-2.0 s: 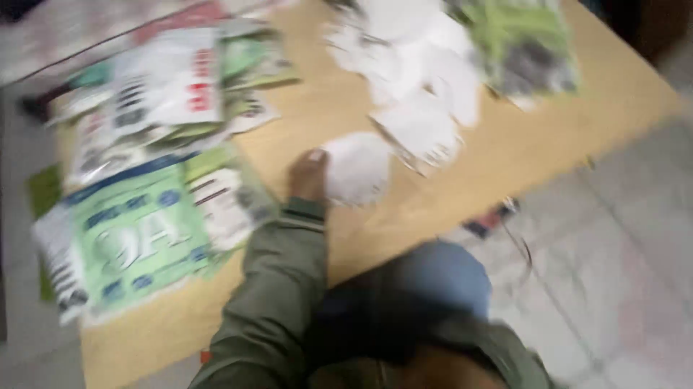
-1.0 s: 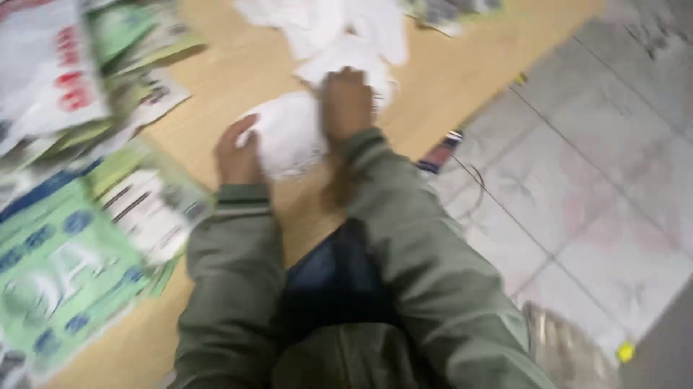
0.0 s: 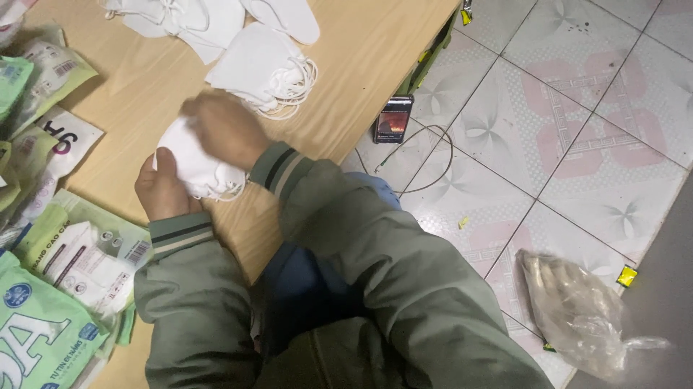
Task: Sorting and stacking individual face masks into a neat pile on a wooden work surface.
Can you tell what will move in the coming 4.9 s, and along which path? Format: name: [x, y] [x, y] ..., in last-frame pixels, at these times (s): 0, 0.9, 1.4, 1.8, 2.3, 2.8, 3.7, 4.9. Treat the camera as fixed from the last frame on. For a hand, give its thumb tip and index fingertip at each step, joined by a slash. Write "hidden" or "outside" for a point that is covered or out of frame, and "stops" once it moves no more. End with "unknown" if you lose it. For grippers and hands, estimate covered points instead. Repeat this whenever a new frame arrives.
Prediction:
stack of white face masks: [197, 160] [182, 149] [196, 148] [210, 145] [209, 145] [210, 143] [211, 158] [212, 144]
white face mask: [258, 67] [184, 91] [189, 137] [204, 136] [203, 136] [204, 136] hidden hidden
white face mask: hidden hidden hidden [256, 58] [257, 59] [240, 68] [188, 104] [208, 137]
left hand: [162, 145]/[175, 146] [155, 151]/[146, 136] [167, 155]/[135, 143] [177, 155]/[167, 138] [176, 153]/[167, 138] [172, 149]/[171, 138] [128, 144]/[171, 136] [166, 150]/[167, 138]
right hand: [195, 122]/[184, 117] [204, 106]/[206, 116] [207, 113]/[201, 109] [270, 95]/[253, 91] [224, 85]/[235, 91] [259, 89]/[248, 79] [221, 91]/[210, 99] [253, 76]/[230, 49]

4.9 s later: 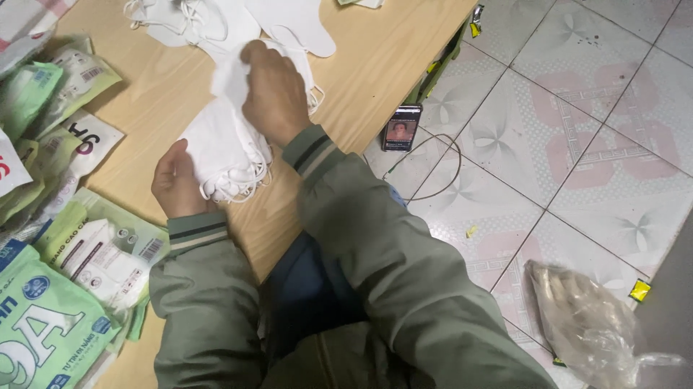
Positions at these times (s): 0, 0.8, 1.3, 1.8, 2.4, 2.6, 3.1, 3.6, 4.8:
stack of white face masks: [225, 149] [202, 159] [218, 152] [222, 150] [214, 153] [214, 154] [217, 152] [218, 150] [222, 150]
white face mask: [236, 76] [195, 145] [207, 147] [216, 145] hidden hidden hidden hidden hidden
white face mask: hidden [269, 85] [260, 80] [244, 73] [198, 145] [201, 146] [206, 147] [208, 145] hidden
white face mask: hidden hidden hidden hidden [271, 78] [271, 78] [262, 73] [242, 82] [216, 146]
left hand: [182, 154]/[183, 142] [163, 158]/[180, 156] [183, 154]/[180, 142] [190, 157]/[188, 144] [188, 154]/[187, 146] [171, 145]/[180, 140] [173, 160]/[176, 153] [171, 153]/[152, 145] [187, 158]/[123, 141]
right hand: [267, 86]/[247, 60] [214, 142]/[201, 126] [292, 98]/[284, 90] [288, 85]/[275, 66] [228, 136]/[220, 125] [229, 135]/[225, 107] [273, 106]/[269, 91] [271, 89]/[265, 81] [281, 108]/[268, 107]

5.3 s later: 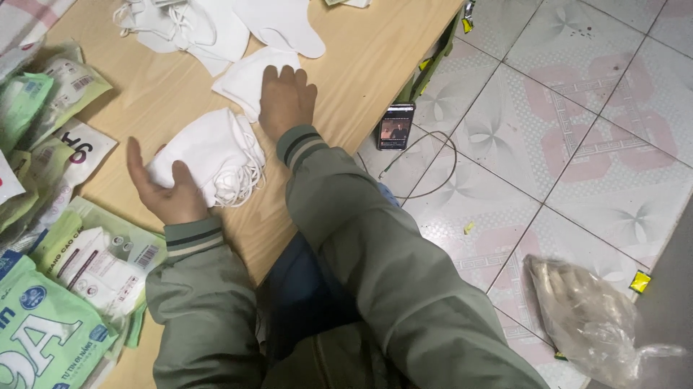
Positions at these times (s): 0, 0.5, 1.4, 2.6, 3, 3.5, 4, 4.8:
stack of white face masks: [213, 156] [217, 157] [188, 162] [214, 154] [214, 153] [206, 172] [209, 152] [213, 153]
white face mask: [249, 80] [248, 82] [177, 140] [200, 145] [193, 144] hidden hidden hidden
white face mask: hidden hidden [261, 83] [253, 78] [248, 80] [177, 134] [199, 141] [202, 144]
white face mask: hidden hidden hidden hidden hidden [265, 80] [265, 80] [195, 61]
left hand: [174, 166]/[131, 141] [179, 168]/[189, 155] [146, 148]/[176, 139] [188, 157]/[182, 141] [194, 155]/[162, 146] [139, 160]/[121, 154] [184, 164]/[148, 139] [184, 156]/[183, 147]
right hand: [278, 107]/[271, 89] [279, 102]/[273, 93] [208, 158]/[193, 143] [282, 103]/[268, 97] [277, 105]/[268, 84] [215, 137]/[199, 122] [233, 119]/[220, 104] [229, 89]/[224, 70]

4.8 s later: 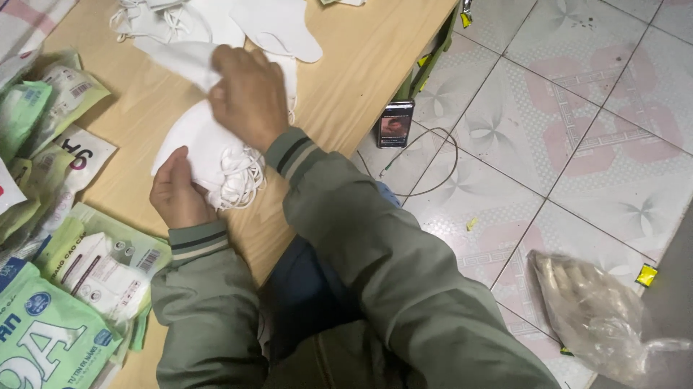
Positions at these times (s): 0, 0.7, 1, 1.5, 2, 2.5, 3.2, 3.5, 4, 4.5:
stack of white face masks: [211, 155] [206, 151] [208, 152] [211, 155] [195, 144] [209, 154] [210, 155] [204, 170] [223, 142] [223, 142]
white face mask: [189, 63] [192, 141] [195, 141] [200, 146] hidden hidden hidden hidden hidden hidden
white face mask: hidden [265, 74] [249, 76] [225, 67] [182, 136] [195, 146] [198, 146] hidden hidden hidden
white face mask: hidden hidden hidden hidden [257, 84] [244, 80] [217, 77] [194, 101] [118, 127] [149, 183]
left hand: [183, 158]/[182, 149] [165, 167]/[174, 176] [164, 158]/[175, 160] [188, 165]/[115, 160] [164, 173]/[176, 165] [172, 167]/[156, 160] [179, 164]/[171, 151] [124, 168]/[176, 149] [114, 164]/[136, 126] [99, 179]/[150, 158]
right hand: [225, 89]/[219, 71] [229, 110]/[218, 101] [262, 103]/[257, 103] [248, 91]/[243, 79] [204, 166]/[195, 165] [262, 104]/[257, 102] [243, 75]/[230, 60] [188, 141]/[168, 133] [148, 128]/[129, 108] [185, 152]/[169, 148]

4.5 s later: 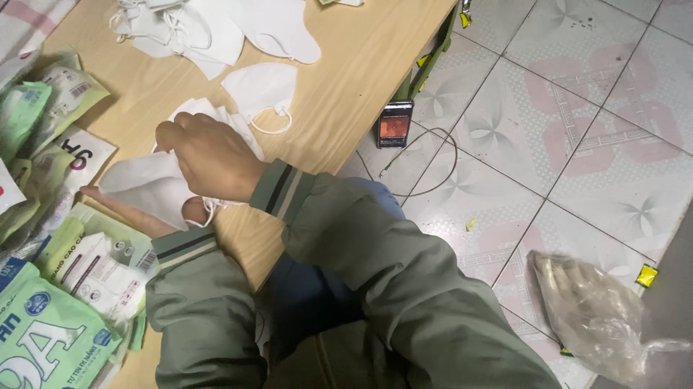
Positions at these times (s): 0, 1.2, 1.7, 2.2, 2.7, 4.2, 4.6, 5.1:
stack of white face masks: [222, 128] [222, 128] [222, 128] [205, 162] [189, 169] [134, 159] [115, 168] outside
white face mask: [146, 186] [139, 182] [130, 185] [117, 200] [83, 213] [101, 195] [114, 198] [142, 195]
white face mask: [262, 90] [248, 88] [163, 75] [124, 172] [65, 205] [90, 192] [102, 196] [129, 193]
left hand: [97, 182]/[148, 160] [114, 176]/[147, 153] [81, 191]/[129, 147] [57, 207]/[114, 144] [28, 234]/[79, 165] [48, 217]/[91, 152] [42, 204]/[100, 147] [49, 203]/[129, 156]
right hand: [183, 154]/[167, 150] [276, 103]/[279, 86] [210, 90]/[199, 81] [212, 139]/[195, 120] [232, 177]/[204, 138] [221, 161]/[226, 120] [237, 116]/[238, 92] [254, 90]/[247, 90]

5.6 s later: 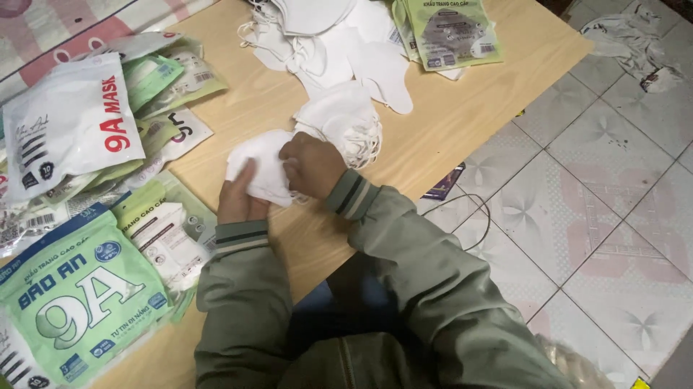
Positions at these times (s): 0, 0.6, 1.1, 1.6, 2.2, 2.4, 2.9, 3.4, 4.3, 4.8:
white face mask: hidden [329, 107] [267, 151] [268, 156] [270, 156] hidden hidden hidden hidden hidden
white face mask: hidden hidden hidden [330, 103] [331, 101] [308, 111] [266, 158] [265, 160] hidden hidden
white face mask: hidden hidden hidden hidden hidden hidden [319, 105] [299, 112] [267, 160] hidden
white face mask: hidden hidden hidden hidden hidden hidden hidden hidden [311, 105] [266, 152]
left hand: [256, 160]/[254, 147] [251, 160]/[186, 142] [257, 154]/[212, 144] [247, 163]/[209, 143] [245, 162]/[244, 156] [234, 151]/[245, 154] [243, 160]/[240, 157] [236, 152]/[242, 151] [237, 153]/[242, 153] [238, 163]/[233, 153]
right hand: [288, 162]/[282, 155] [348, 125]/[343, 123] [288, 162]/[283, 156] [341, 130]/[339, 124] [336, 120]/[336, 118] [302, 141]/[305, 142] [315, 136]/[315, 121] [301, 135]/[304, 128] [315, 123]/[316, 117] [317, 142]/[321, 131]

